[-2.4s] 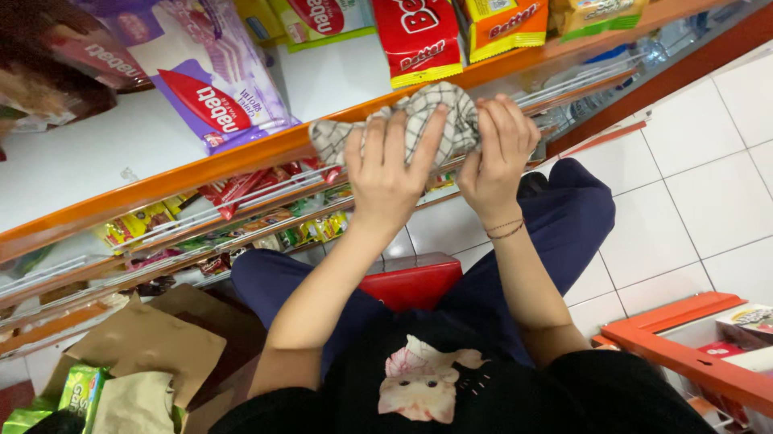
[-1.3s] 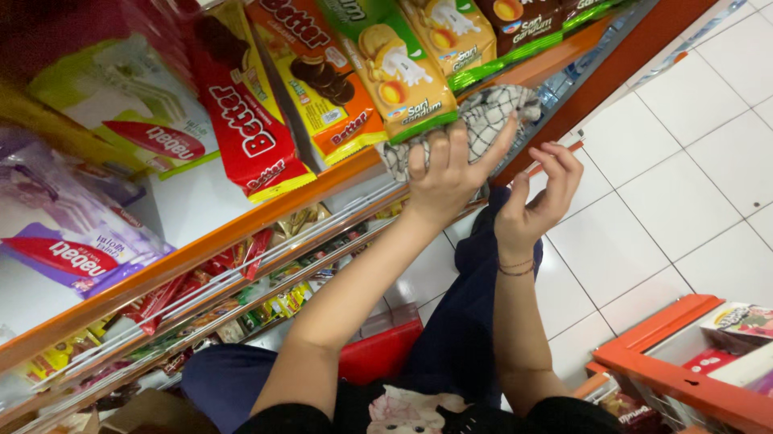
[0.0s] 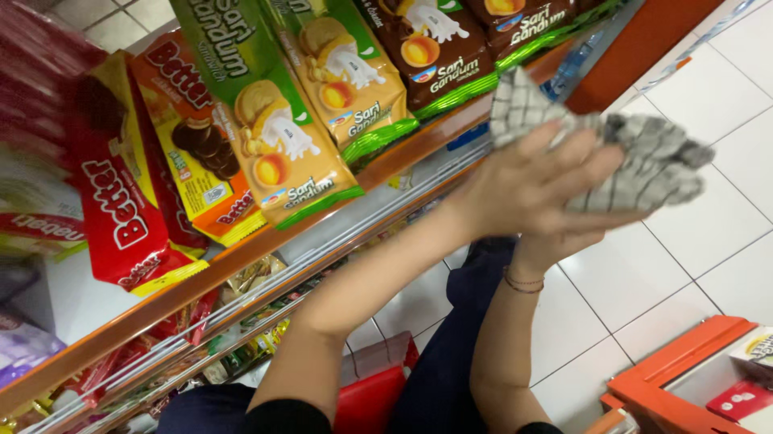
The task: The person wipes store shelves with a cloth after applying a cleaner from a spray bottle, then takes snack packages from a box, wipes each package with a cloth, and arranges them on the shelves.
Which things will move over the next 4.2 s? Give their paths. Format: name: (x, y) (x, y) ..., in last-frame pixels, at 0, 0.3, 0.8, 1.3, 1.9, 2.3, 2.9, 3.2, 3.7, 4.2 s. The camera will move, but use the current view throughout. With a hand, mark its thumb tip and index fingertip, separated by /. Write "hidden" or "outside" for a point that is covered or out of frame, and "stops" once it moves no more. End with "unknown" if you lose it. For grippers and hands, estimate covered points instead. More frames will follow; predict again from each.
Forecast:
checkered cloth: (604, 151) (470, 144) (497, 118) (173, 299) (165, 269) (62, 334) outside outside outside (150, 353)
left hand: (580, 188)/(637, 195) (484, 165)/(510, 132) (503, 139)/(520, 105) (216, 300)/(140, 306) (196, 269)/(159, 262) (129, 324)/(38, 338) outside outside outside (172, 353)/(133, 366)
right hand: (570, 189)/(598, 169) (570, 186)/(585, 168) (550, 183)/(559, 164) (374, 233)/(367, 220) (226, 287)/(205, 279) (135, 325)/(106, 325) (25, 387)/outside (31, 387)/outside (109, 392)/(82, 410) (199, 348)/(160, 335)

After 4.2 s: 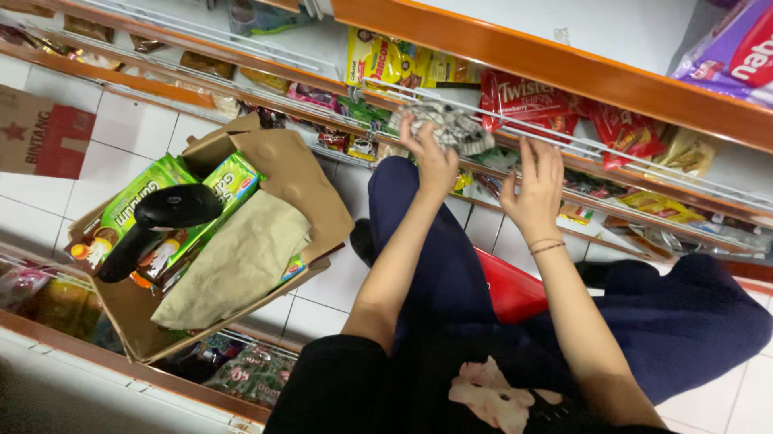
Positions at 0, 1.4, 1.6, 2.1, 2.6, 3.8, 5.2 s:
checkered cloth: (444, 127) (423, 122) (394, 117) (393, 114) (471, 146) (583, 170) (755, 251)
left hand: (444, 144)/(433, 122) (433, 138)/(454, 118) (409, 142)/(424, 113) (408, 139)/(415, 102) (470, 168)/(499, 152) (611, 178)/(631, 170) (767, 270)/outside
right hand: (513, 174)/(523, 135) (514, 178)/(520, 149) (517, 178)/(523, 150) (517, 179)/(523, 150) (505, 186)/(520, 155) (662, 224)/(680, 211) outside

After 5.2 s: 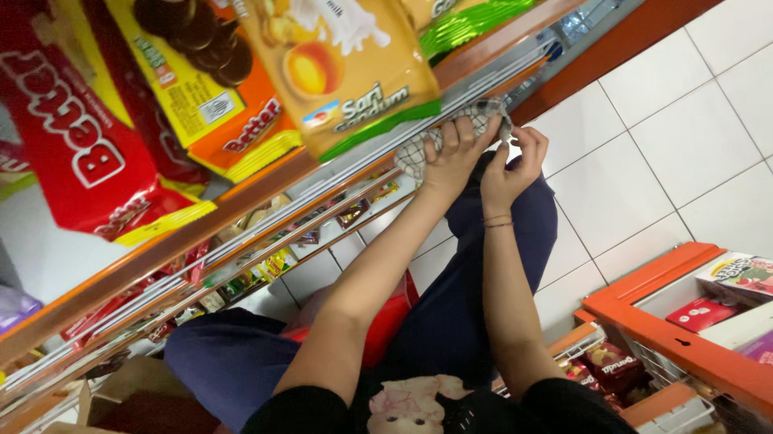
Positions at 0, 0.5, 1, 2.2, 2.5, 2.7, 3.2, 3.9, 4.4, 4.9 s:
checkered cloth: (449, 135) (523, 98) (426, 138) (309, 190) (382, 139) (342, 166) (276, 217) outside outside outside
cardboard box of snacks: (115, 407) (115, 407) (115, 407) (115, 407) (115, 407) (115, 407) (115, 407) (115, 407) outside outside
left hand: (479, 134)/(492, 113) (554, 112)/(577, 81) (444, 152)/(472, 123) (350, 185)/(350, 180) (398, 159)/(405, 143) (356, 176)/(371, 162) (316, 230)/(302, 216) outside outside outside
right hand: (506, 145)/(511, 131) (538, 150)/(545, 135) (528, 146)/(533, 129) (422, 155)/(416, 140) (408, 162)/(403, 144) (386, 181)/(378, 169) (316, 237)/(316, 193) (161, 431)/(131, 411) outside outside

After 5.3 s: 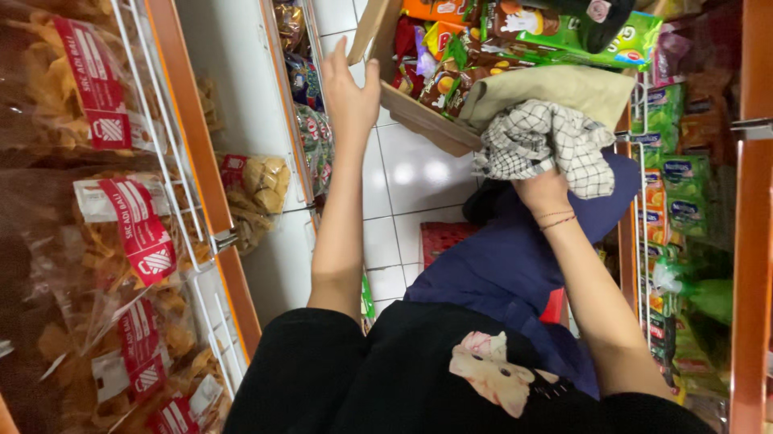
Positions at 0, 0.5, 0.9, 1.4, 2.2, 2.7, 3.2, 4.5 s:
checkered cloth: (546, 142) (602, 146) (604, 147) (584, 142) (440, 106) (419, 115) stops
pale green cloth: (556, 92) (556, 92) (556, 92) (556, 92) (605, 99) (618, 116) (526, 121) outside
cardboard box of snacks: (495, 60) (528, 66) (522, 73) (493, 70) stops
green-brown Sari Gandum biscuit pack: hidden hidden hidden hidden (576, 89) (576, 89) (576, 89) (641, 201)
left hand: (372, 60)/(343, 39) (406, 136)/(400, 138) (410, 145)/(399, 150) (508, 194)/(507, 137) (464, 136)/(433, 104) (596, 164)/(590, 38) (513, 115)/(516, 100) (722, 218)/outside
right hand: (508, 162)/(513, 135) (564, 166)/(573, 137) (553, 179)/(565, 151) (561, 168)/(591, 151) (557, 142)/(553, 124) (625, 69)/(652, 69) (600, 87)/(600, 61) (695, 215)/(690, 149)

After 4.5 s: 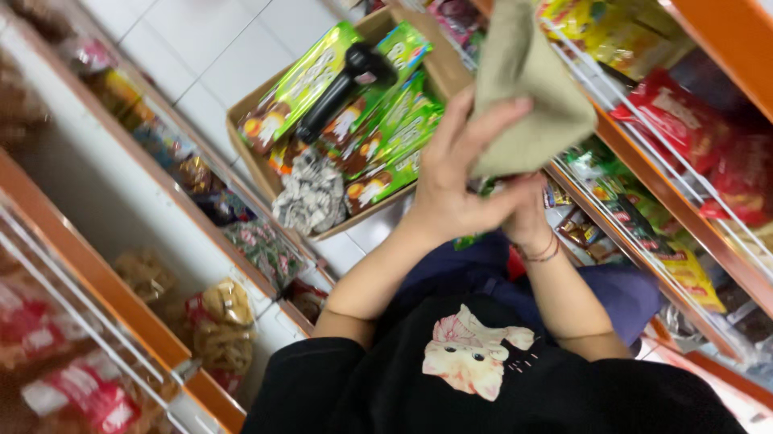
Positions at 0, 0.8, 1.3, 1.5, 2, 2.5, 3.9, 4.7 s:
checkered cloth: (310, 193) (310, 193) (310, 193) (310, 193) (310, 193) (310, 193) (310, 193) (370, 180)
pale green cloth: (525, 102) outside (757, 300) outside outside outside (472, 119) (472, 119)
green-brown Sari Gandum biscuit pack: (489, 187) (705, 224) outside outside outside (729, 294) (497, 170) (446, 183)
left hand: (513, 188)/(499, 122) (653, 299)/(704, 280) (658, 292)/(666, 259) (696, 346)/(704, 290) (703, 411)/outside (705, 361)/(771, 376) (412, 158)/(406, 133) (364, 210)/(343, 178)
right hand: (516, 185)/(499, 129) (740, 253)/(720, 205) outside outside outside outside (521, 151)/(508, 110) (462, 159)/(448, 125)

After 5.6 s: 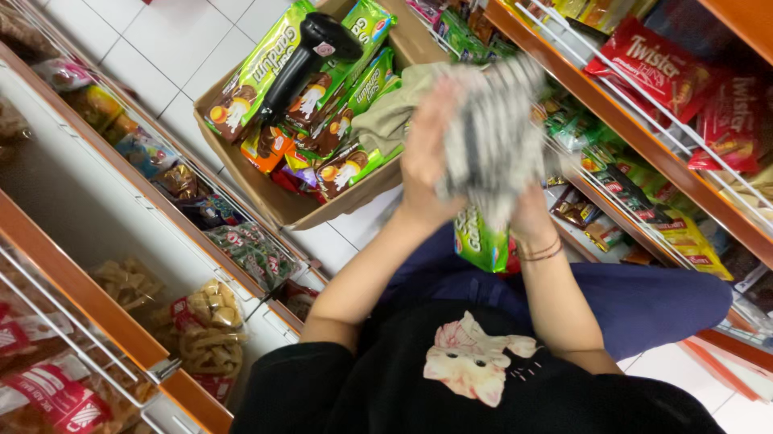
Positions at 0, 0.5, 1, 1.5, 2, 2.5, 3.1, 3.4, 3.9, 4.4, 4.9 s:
checkered cloth: (495, 135) (506, 240) (449, 193) (510, 217) (489, 226) (250, 133) (302, 178) stops
black barcode scanner: (304, 63) (304, 63) (304, 63) (304, 63) (304, 63) (304, 63) (304, 63) (344, 58) (424, 130) (440, 166) (427, 138)
green-brown Sari Gandum biscuit pack: (486, 205) (572, 113) (577, 130) (515, 118) (495, 127) (415, 215) (431, 168) (444, 171) (500, 146) (518, 150) (516, 151)
left hand: (487, 158)/(468, 108) (489, 246)/(482, 223) (502, 239)/(487, 205) (508, 222)/(518, 213) (486, 234)/(486, 232) (277, 155)/(245, 155) (303, 141)/(268, 123) (351, 89)/(321, 50) (416, 176)/(398, 138) (441, 197)/(424, 171) (425, 181)/(410, 147)
right hand: (499, 161)/(494, 120) (603, 128)/(632, 94) (576, 150)/(570, 88) (543, 145)/(511, 127) (493, 156)/(469, 136) (437, 214)/(410, 201) (451, 161)/(420, 159) (467, 167)/(424, 155) (526, 147)/(468, 142) (554, 151)/(504, 141) (550, 157)/(505, 136)

